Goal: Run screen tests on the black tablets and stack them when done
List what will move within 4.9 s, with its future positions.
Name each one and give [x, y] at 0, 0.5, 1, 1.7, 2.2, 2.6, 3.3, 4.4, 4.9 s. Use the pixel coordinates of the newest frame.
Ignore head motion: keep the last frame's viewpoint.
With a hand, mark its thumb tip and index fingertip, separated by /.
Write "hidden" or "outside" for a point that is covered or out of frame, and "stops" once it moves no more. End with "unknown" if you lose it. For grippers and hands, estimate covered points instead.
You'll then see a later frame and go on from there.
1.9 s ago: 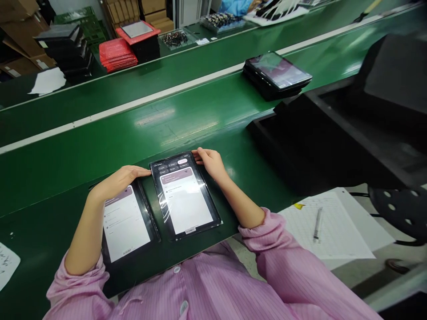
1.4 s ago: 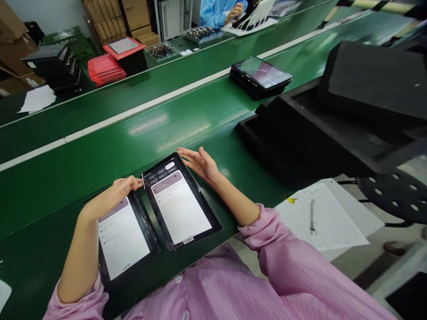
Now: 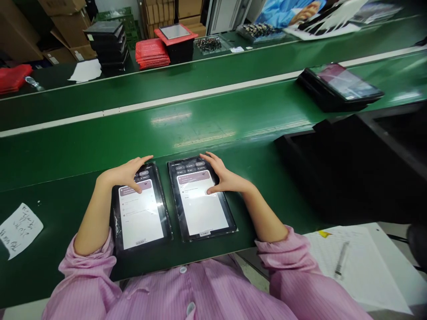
left hand: [142, 192]/[152, 156] [140, 160]/[144, 154] [132, 160]/[137, 152] [148, 196]/[159, 180] [146, 196]/[157, 179] [147, 195]/[157, 177] [148, 197]/[159, 175] [150, 194]/[161, 174] [150, 192]/[160, 171]
right hand: [204, 194]/[199, 155] [210, 162]/[208, 149] [207, 190]/[205, 151] [214, 178]/[216, 173] [214, 178]/[215, 169] stops

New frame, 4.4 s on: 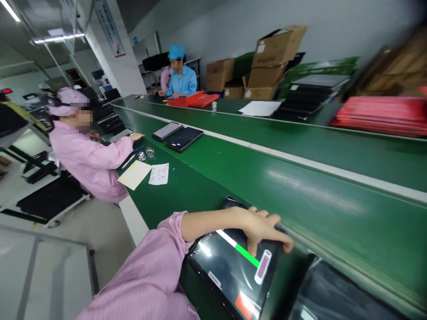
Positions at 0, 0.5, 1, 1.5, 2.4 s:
black tablet: [237, 262] [239, 261] [232, 255] [231, 245] [231, 244]
left hand: [253, 251]/[285, 250] [253, 249]/[286, 246] [227, 234]/[230, 204] [202, 242]/[198, 220] [200, 247]/[196, 225]

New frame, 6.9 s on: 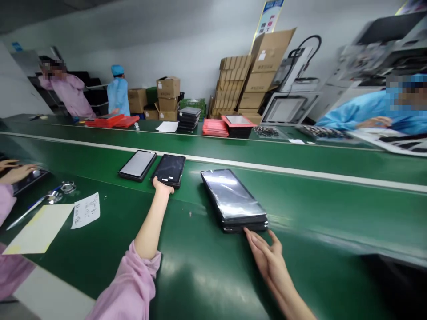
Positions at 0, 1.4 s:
black tablet stack with white labels: [169, 170] [130, 293]
left hand: [159, 170]/[164, 170] [113, 290]/[134, 255]
right hand: [250, 234]/[264, 229] [163, 242]/[168, 227]

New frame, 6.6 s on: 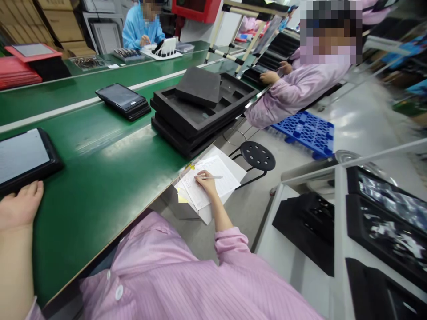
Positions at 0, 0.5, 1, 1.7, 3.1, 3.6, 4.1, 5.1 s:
black tablet with protective film: hidden hidden [37, 161] [80, 211] [90, 208] [74, 208] [74, 208] [82, 209]
silver pen: [210, 178] [210, 177] [221, 177] hidden hidden [204, 174] stops
right hand: [195, 175]/[199, 177] [195, 177]/[200, 182] [206, 170]/[207, 175] [178, 182]/[168, 176] [79, 211]/[70, 207] [78, 210]/[69, 202] [75, 219]/[62, 212] [72, 168]/[74, 180]

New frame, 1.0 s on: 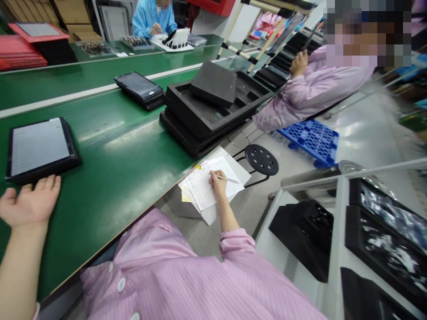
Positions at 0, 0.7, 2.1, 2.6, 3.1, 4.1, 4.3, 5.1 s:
black tablet with protective film: [41, 149] [82, 202] [94, 200] [78, 200] [78, 200] [86, 201] [84, 202] [83, 206]
silver pen: [225, 179] hidden hidden [208, 175] stops
left hand: [23, 186]/[31, 184] [29, 249]/[54, 258] [34, 194]/[29, 184] unknown
right hand: [211, 171]/[211, 175] [183, 181]/[173, 174] [84, 204]/[74, 199] [83, 203]/[73, 194] [79, 211]/[66, 203] [78, 159]/[79, 171] [83, 147]/[81, 162] [82, 144]/[83, 156]

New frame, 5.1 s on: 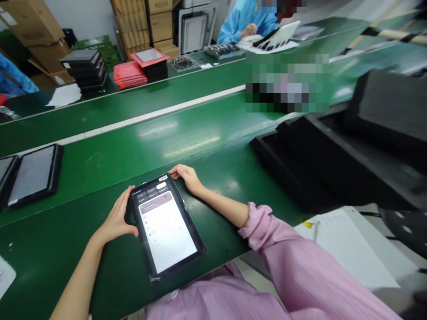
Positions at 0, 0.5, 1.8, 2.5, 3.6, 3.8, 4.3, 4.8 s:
left hand: [140, 229]/[131, 186] [139, 226]/[131, 185] [141, 230]/[132, 186] [139, 234]/[131, 187] [141, 235]/[129, 191] [140, 234]/[129, 197] [142, 235]/[127, 184] [149, 229]/[131, 182]
right hand: [176, 166]/[170, 174] [177, 168]/[166, 173] [186, 179]/[178, 192] [185, 193]/[174, 191] [184, 226]/[172, 209] [192, 200]/[182, 184] [179, 193]/[171, 182] [186, 261]/[171, 219]

